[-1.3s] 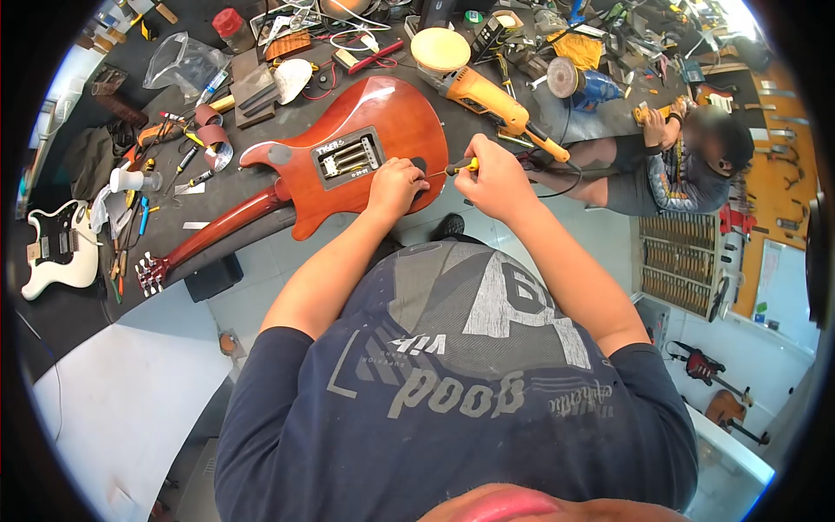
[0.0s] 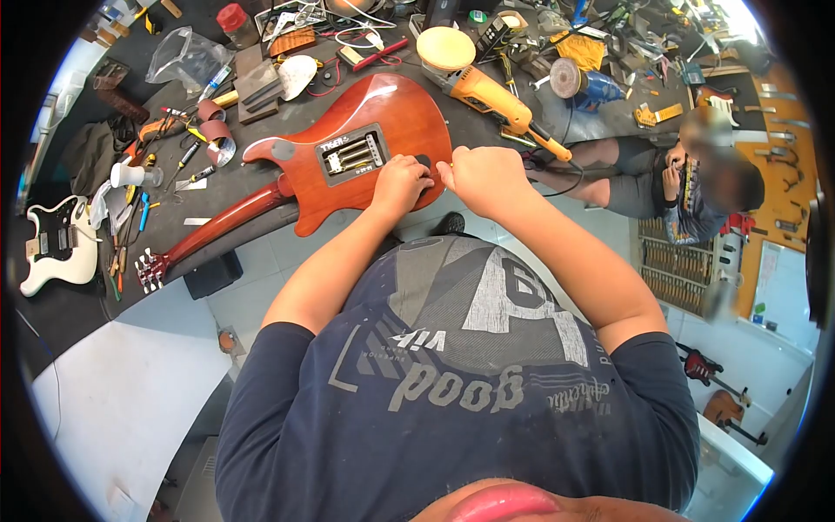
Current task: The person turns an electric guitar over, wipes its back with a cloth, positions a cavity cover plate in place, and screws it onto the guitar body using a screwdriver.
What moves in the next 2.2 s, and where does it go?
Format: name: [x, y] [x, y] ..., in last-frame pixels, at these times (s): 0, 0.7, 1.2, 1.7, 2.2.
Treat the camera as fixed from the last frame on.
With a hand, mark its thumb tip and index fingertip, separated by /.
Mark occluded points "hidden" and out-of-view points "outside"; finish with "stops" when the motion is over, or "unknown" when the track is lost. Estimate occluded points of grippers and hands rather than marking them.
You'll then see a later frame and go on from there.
left hand: [429, 183]/[426, 176] [352, 410]/[417, 372] outside outside unknown

